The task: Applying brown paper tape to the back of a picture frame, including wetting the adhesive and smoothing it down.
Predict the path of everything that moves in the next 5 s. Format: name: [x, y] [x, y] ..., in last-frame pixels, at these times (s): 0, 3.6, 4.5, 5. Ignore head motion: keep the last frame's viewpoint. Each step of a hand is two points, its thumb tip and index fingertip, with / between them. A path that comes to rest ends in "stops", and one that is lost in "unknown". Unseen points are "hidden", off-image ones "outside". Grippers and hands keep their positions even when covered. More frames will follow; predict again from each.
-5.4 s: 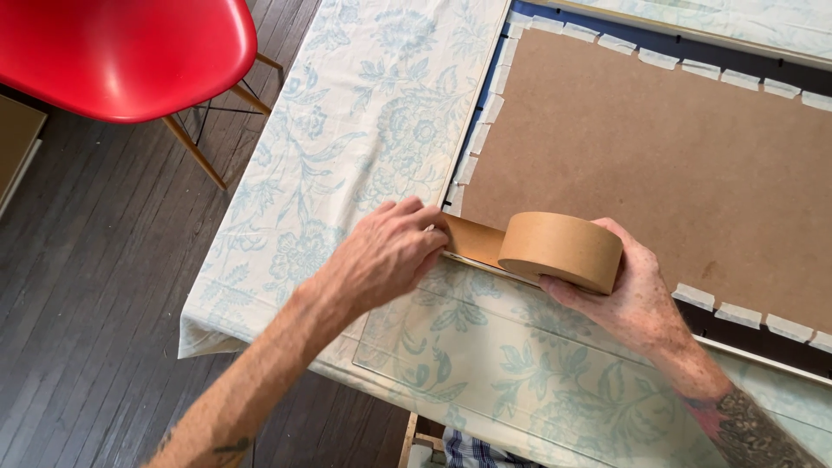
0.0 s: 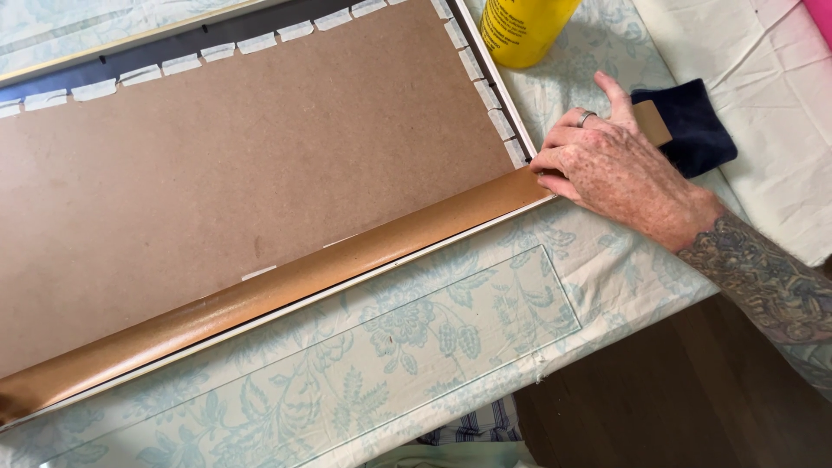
roll of brown paper tape: [649, 124] [612, 150] [691, 185] [745, 287]
strip of brown paper tape: [279, 289] [310, 272] [526, 411] [636, 445]
right hand: [541, 184]/[542, 172] [585, 160]/[593, 113] [615, 206]/[637, 115] [666, 241]/[634, 194]

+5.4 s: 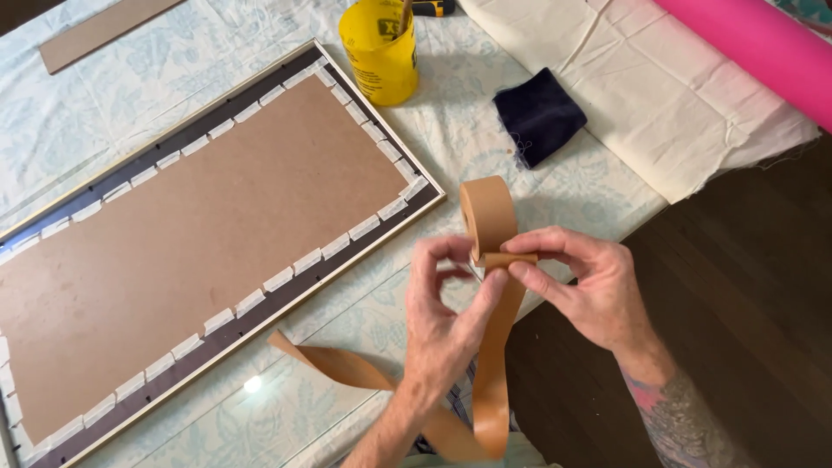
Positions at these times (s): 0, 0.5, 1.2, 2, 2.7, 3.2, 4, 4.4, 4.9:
strip of brown paper tape: [490, 403] [499, 387] [491, 380] [489, 366] [495, 364] [493, 369] [492, 352] [496, 298] [492, 266]
black and orange utility knife: [433, 8] [433, 8] [433, 8] [433, 8] [433, 8] [433, 8] [433, 8] [433, 8] outside
left hand: [497, 274]/[476, 251] [513, 220]/[498, 197] [510, 220]/[487, 185] [493, 208]/[481, 197] [478, 217]/[464, 202] [480, 215]/[476, 200] [502, 225]/[501, 210] [469, 228]/[477, 230] [486, 253]/[490, 233]
right hand: [515, 269]/[509, 251] [522, 201]/[512, 202] [516, 211]/[521, 205] [529, 199]/[535, 188] [567, 199]/[563, 196] [527, 189]/[526, 186] [514, 208]/[515, 209] [498, 34]/[496, 57] [430, 19]/[428, 0]

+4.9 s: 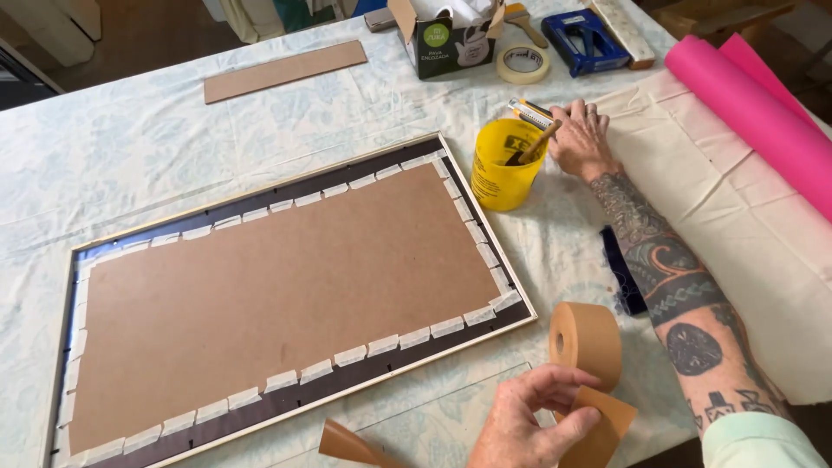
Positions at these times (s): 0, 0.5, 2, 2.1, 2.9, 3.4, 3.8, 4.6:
roll of brown paper tape: [585, 341] [585, 341] [585, 341] [585, 341] [585, 341] [585, 341] [585, 341] [550, 249]
strip of brown paper tape: [598, 429] outside outside outside outside outside outside outside
black and orange utility knife: [536, 113] [751, 296] outside [800, 465] outside [775, 439] outside outside
left hand: [593, 410]/[600, 388] [590, 392]/[595, 374] [644, 411]/[630, 393] [641, 411]/[626, 395] [658, 439]/[649, 401] [619, 369]/[632, 362] [591, 291]/[574, 286] [469, 458]/[513, 444]
right hand: [551, 136]/[553, 119] [751, 339]/[733, 287] [770, 438]/[763, 401] [763, 438]/[756, 399] outside/[789, 443] [716, 424]/[733, 371] [648, 360]/[663, 309] [558, 243]/[594, 251]

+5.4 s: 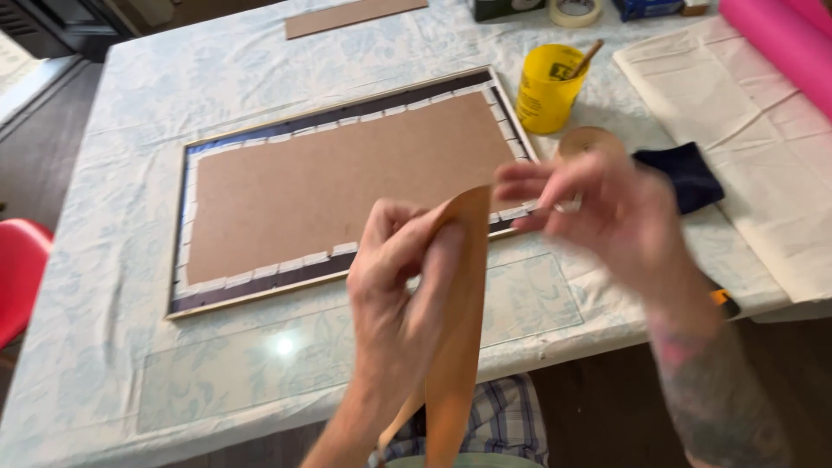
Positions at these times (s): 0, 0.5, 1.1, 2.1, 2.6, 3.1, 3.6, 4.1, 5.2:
strip of brown paper tape: [455, 351] [490, 352] [469, 268] [231, 386] [360, 363] [345, 401] [431, 304] [422, 375] [438, 338]
left hand: [451, 237]/[467, 208] [425, 247]/[417, 217] [262, 167]/[264, 150] outside unknown
right hand: [535, 224]/[541, 204] [411, 265]/[417, 241] [459, 315]/[463, 280] [450, 390]/[451, 395] [385, 267]/[378, 250] [337, 340]/[334, 321] [441, 349]/[442, 334] [515, 402]/[508, 386] [548, 258]/[543, 233]

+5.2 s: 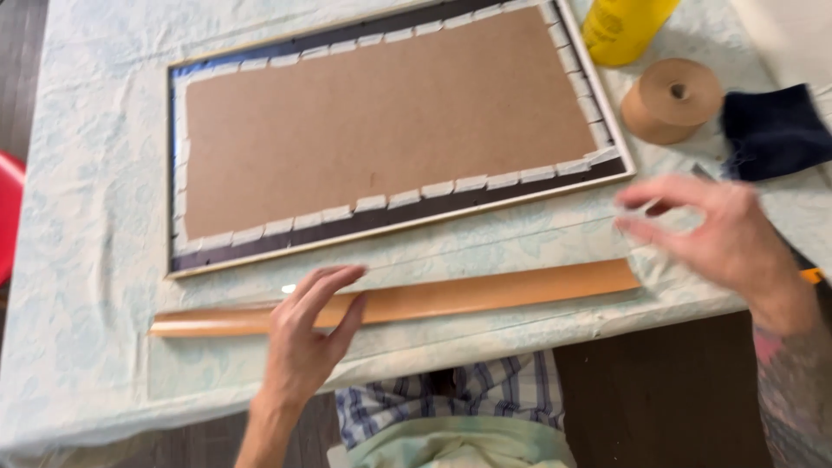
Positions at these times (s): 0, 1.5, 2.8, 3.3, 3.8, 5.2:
foam brush with wooden handle: hidden [654, 4] hidden [541, 231] [353, 305] [469, 274]
left hand: [365, 292]/[366, 272] [655, 52]/outside [393, 184]/[389, 162] [245, 336]/[216, 322] [260, 324]/[227, 317] [260, 332]/[228, 324]
right hand: [628, 228]/[624, 198] outside unknown

